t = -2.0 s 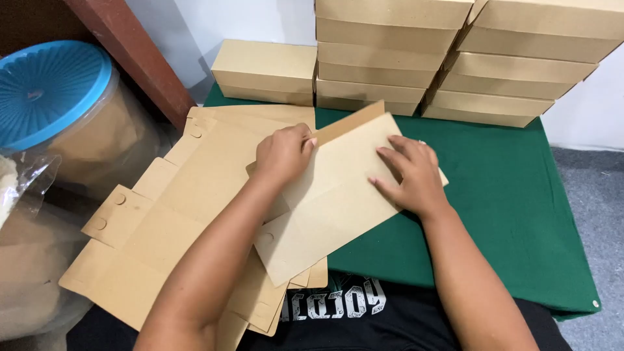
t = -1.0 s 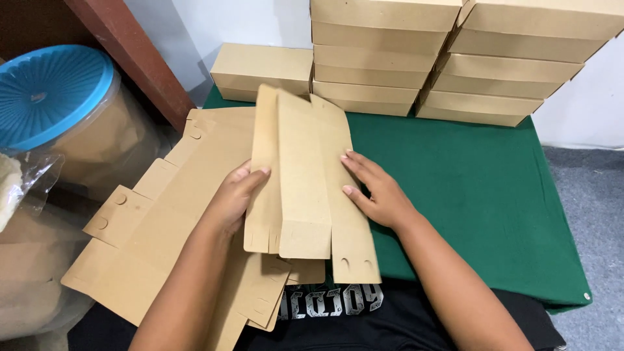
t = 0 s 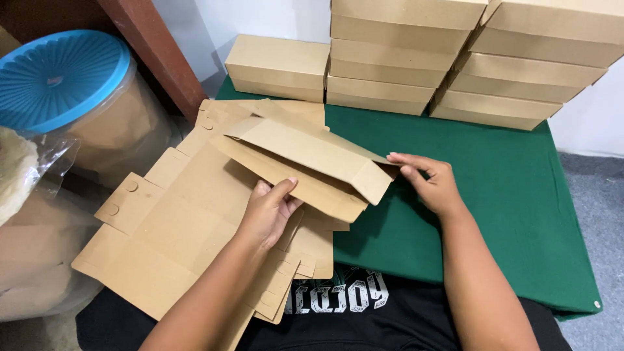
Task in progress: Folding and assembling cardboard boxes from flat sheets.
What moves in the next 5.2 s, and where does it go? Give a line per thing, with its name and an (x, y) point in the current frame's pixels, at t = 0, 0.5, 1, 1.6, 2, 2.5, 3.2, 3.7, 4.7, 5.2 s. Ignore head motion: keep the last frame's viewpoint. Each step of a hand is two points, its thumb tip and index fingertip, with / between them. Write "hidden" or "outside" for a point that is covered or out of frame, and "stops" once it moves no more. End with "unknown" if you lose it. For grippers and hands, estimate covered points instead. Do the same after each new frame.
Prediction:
brown die-cut cardboard box blank: (310, 164) (329, 156) (329, 175) (337, 191) (341, 192) (342, 202) (338, 204) (337, 202) (340, 220) (344, 217)
left hand: (293, 182)/(287, 175) (259, 197)/(257, 187) (224, 223)/(230, 180) (248, 146)/(234, 138) (263, 130)/(274, 132) (310, 157)/(309, 139) (326, 163)/(314, 141) (305, 149)/(281, 127) (331, 173)/(316, 140) (342, 162)/(319, 131)
right hand: (402, 166)/(392, 157) (420, 152)/(414, 165) (424, 145)/(418, 152) (435, 135)/(427, 139) (422, 138)/(416, 130) (383, 152)/(397, 127) (366, 160)/(378, 139) (376, 159)/(395, 128) (371, 175)/(380, 154) (380, 146)/(383, 143)

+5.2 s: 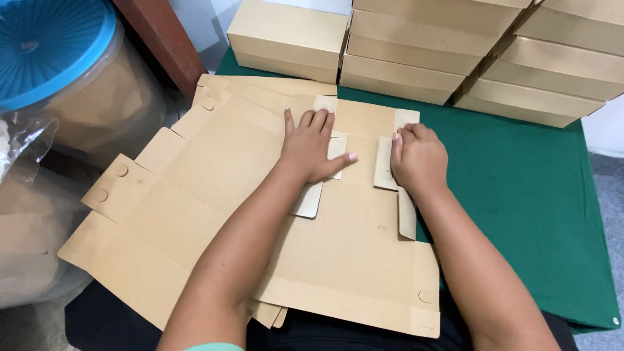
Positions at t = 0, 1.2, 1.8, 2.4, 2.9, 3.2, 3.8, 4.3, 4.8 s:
brown die-cut cardboard box blank: (353, 213) (360, 210) (355, 211) (356, 210) (361, 210) (360, 210) (360, 213) (359, 211) (334, 195)
left hand: (355, 155)/(331, 116) (354, 141)/(335, 113) (355, 142)/(336, 116) (353, 136)/(331, 112) (370, 205)/(354, 167) (368, 194)/(347, 158) (330, 156)/(308, 124) (289, 101)/(304, 103) (241, 116)/(241, 111)
right hand: (397, 137)/(400, 133) (456, 118)/(441, 102) (360, 143)/(386, 122) (362, 164)/(386, 136) (376, 138)/(401, 116) (373, 144)/(397, 122) (387, 178)/(405, 147) (382, 177)/(390, 148) (436, 153)/(425, 137)

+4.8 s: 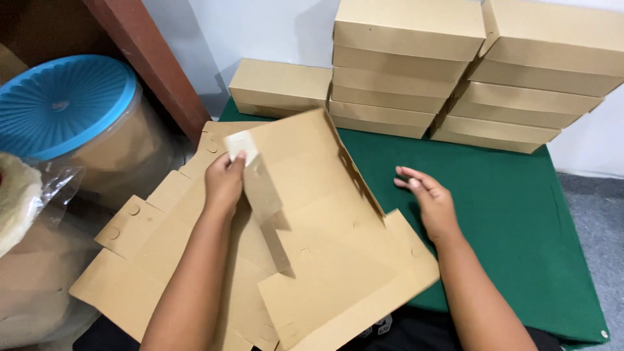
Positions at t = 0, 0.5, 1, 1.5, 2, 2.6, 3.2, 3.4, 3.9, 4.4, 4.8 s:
brown die-cut cardboard box blank: (327, 224) (321, 205) (325, 202) (315, 202) (312, 208) (316, 192) (317, 183) stops
left hand: (240, 156)/(240, 152) (234, 194)/(221, 190) (297, 176)/(292, 137) (373, 177)/(380, 159) (371, 195)/(372, 171) (385, 280)/(377, 217) (368, 227)/(372, 211) (371, 223)/(375, 201) (370, 222)/(374, 202) (398, 256)/(409, 230) (401, 253)/(409, 227)
right hand: (413, 181)/(403, 167) (420, 179)/(427, 158) (417, 164)/(414, 142) (412, 166)/(398, 160) (369, 207)/(380, 176) (371, 186)/(372, 156) (392, 228)/(383, 197) (405, 278)/(383, 212) (407, 231)/(399, 203) (413, 225)/(405, 191) (376, 166)/(381, 136)

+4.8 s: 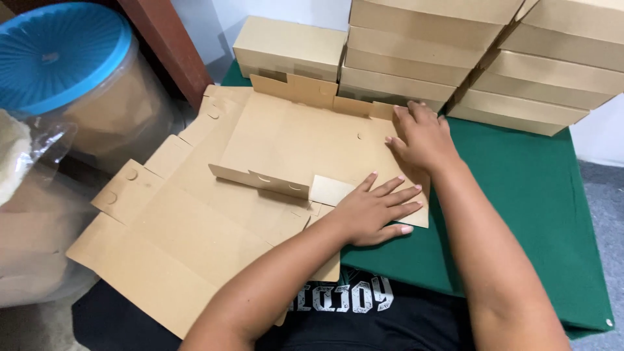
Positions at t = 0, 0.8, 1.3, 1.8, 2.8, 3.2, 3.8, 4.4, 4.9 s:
left hand: (411, 231)/(421, 205) (372, 205)/(390, 185) (346, 123)/(334, 80) (334, 140)/(327, 126) (348, 189)/(332, 138) (353, 164)/(334, 121) (360, 158)/(346, 130) (363, 160)/(348, 131) (346, 106)/(322, 85)
right hand: (389, 140)/(396, 109) (379, 158)/(395, 131) (380, 156)/(394, 135) (380, 155)/(394, 134) (360, 120)/(375, 98) (355, 144)/(356, 129) (378, 135)/(378, 119) (376, 155)/(389, 134) (374, 156)/(389, 134)

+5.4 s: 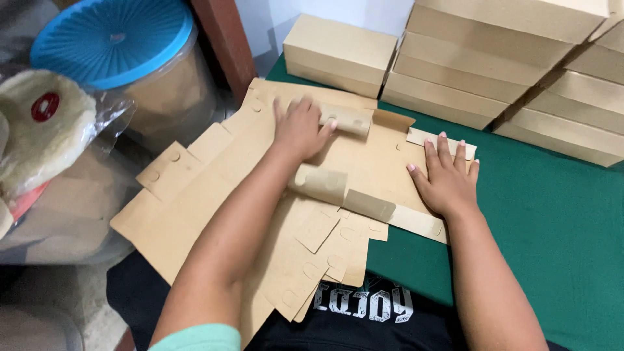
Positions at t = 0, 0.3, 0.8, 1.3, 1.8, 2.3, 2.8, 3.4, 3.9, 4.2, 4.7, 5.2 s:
brown die-cut cardboard box blank: (359, 161) (359, 164) (368, 163) (358, 150) (359, 138) (364, 123) (363, 139) (404, 120) (415, 132) (408, 132) (404, 148) (396, 145)
left hand: (333, 125)/(319, 114) (332, 147)/(321, 126) (295, 130)/(283, 115) (280, 121)/(277, 106) (267, 121)/(261, 105) (264, 122)/(258, 111) (263, 131)/(257, 117) (287, 141)/(280, 127) (331, 171)/(306, 149) (311, 172)/(294, 138) (322, 163)/(320, 160) (417, 186)/(417, 134)
right hand: (411, 165)/(428, 143) (411, 166)/(429, 143) (488, 156)/(499, 139) (484, 151)/(488, 138) (475, 158)/(469, 154) (500, 166)/(480, 153) (472, 171)/(468, 156) (565, 160)/(547, 139) (477, 147)/(504, 128) (498, 146)/(501, 123) (519, 144)/(509, 124) (532, 147)/(501, 152)

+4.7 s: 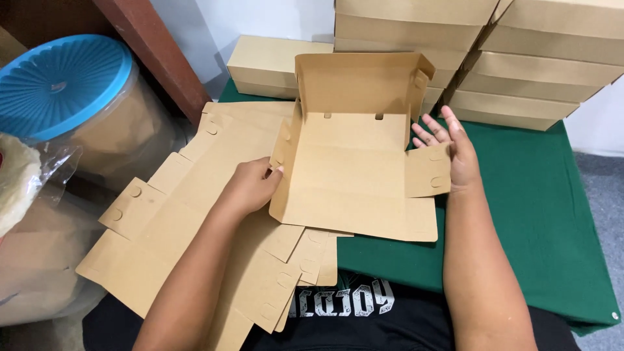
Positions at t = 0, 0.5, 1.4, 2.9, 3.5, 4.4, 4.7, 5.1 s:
brown die-cut cardboard box blank: (353, 146) (353, 144) (341, 143) (339, 144) (339, 141) (340, 140) (335, 139) (332, 135)
left hand: (278, 174)/(278, 172) (364, 181)/(354, 133) (372, 171)/(371, 149) (377, 170)/(376, 160) (386, 157)/(391, 175) (378, 205)/(372, 208) (364, 188)/(357, 200) (363, 164)/(355, 174)
right hand: (454, 125)/(445, 108) (471, 125)/(447, 134) (397, 152)/(399, 163) (396, 188)/(400, 198) (376, 177)/(385, 166) (412, 158)/(406, 161) (415, 161)/(409, 162) (409, 154)/(404, 156)

